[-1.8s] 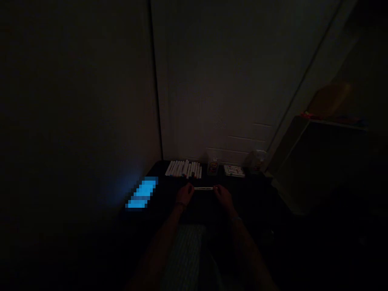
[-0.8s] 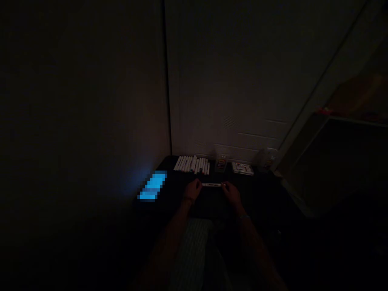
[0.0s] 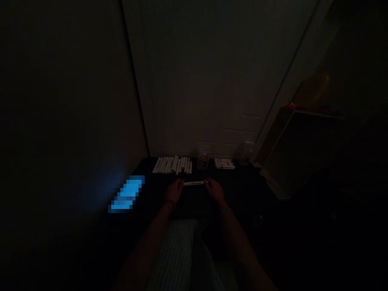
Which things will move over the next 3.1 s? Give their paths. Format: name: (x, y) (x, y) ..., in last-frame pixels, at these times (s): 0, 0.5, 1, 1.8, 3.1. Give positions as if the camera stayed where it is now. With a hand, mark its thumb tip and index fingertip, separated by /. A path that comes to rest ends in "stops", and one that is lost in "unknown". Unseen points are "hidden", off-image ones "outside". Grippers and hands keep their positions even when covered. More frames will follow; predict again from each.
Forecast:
white marker pen: (194, 184) (193, 184) (197, 171) (196, 173) (192, 178)
left hand: (183, 184)/(184, 186) (184, 182)/(185, 184) (188, 170)/(188, 171) (187, 173)/(189, 174) (182, 177)/(184, 179)
right hand: (206, 183)/(205, 184) (205, 182)/(203, 184) (208, 170)/(205, 172) (207, 171)/(204, 173) (202, 175)/(201, 177)

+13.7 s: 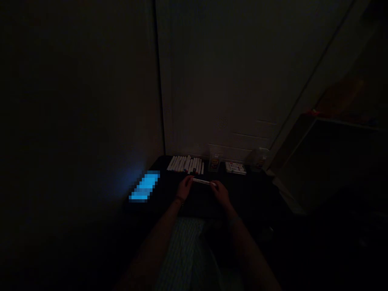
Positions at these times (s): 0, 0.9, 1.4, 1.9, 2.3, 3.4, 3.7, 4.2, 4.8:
white marker pen: (202, 181) (209, 190) (211, 185) (213, 181) (211, 178) (207, 182) stops
left hand: (193, 180)/(194, 177) (207, 193)/(212, 187) (206, 191)/(209, 182) (209, 197)/(208, 186) (209, 199)/(206, 189) (204, 189)/(204, 185) (208, 196)/(209, 188) stops
right hand: (213, 185)/(211, 183) (208, 190)/(205, 185) (206, 191)/(205, 185) (210, 186)/(209, 190) (207, 188)/(206, 188) (209, 189)/(209, 180) (209, 191)/(206, 182) stops

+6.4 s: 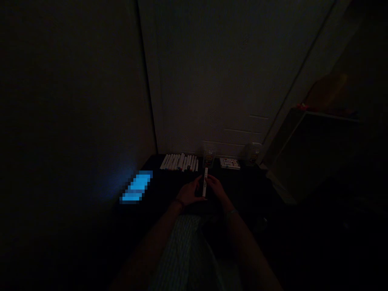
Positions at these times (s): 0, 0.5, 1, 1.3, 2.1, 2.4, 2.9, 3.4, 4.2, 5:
white marker pen: (205, 183) (204, 183) (204, 182) (205, 182) (204, 182) (204, 182) (205, 181) (205, 181) (207, 181) (227, 142)
left hand: (206, 200)/(203, 177) (206, 201)/(204, 177) (206, 200)/(203, 176) (206, 200)/(204, 176) (205, 200)/(203, 176) (206, 200)/(203, 176) (206, 200)/(204, 177) (203, 196)/(204, 180) (202, 191)/(207, 181) (198, 188)/(200, 182)
right hand: (207, 180)/(205, 175) (206, 181)/(203, 178) (207, 180)/(204, 177) (207, 180)/(205, 177) (206, 181)/(205, 177) (208, 179)/(205, 177) (209, 178)/(206, 177) (208, 179)/(206, 177) (219, 175)/(218, 171) (241, 140)/(242, 138)

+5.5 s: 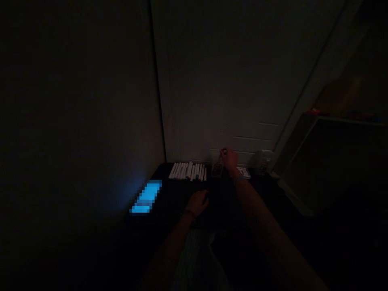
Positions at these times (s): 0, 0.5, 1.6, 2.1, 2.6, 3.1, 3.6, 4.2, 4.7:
white marker pen: (206, 175) (206, 175) (208, 175) (215, 184) (214, 191) (215, 190) (212, 190) (216, 191) (218, 183)
left hand: (208, 199)/(210, 193) (209, 199)/(210, 193) (205, 191)/(205, 194) (206, 189)/(206, 190) (204, 190)/(203, 191) (205, 191)/(204, 191) (205, 189)/(204, 190) (211, 197)/(211, 196) (208, 192)/(208, 190)
right hand: (222, 151)/(223, 151) (222, 158)/(224, 156) (210, 180)/(208, 177) (225, 191)/(220, 186) (225, 193)/(220, 190) (229, 188)/(225, 185) (224, 190)/(221, 187) (221, 188)/(221, 183) (220, 191)/(218, 184)

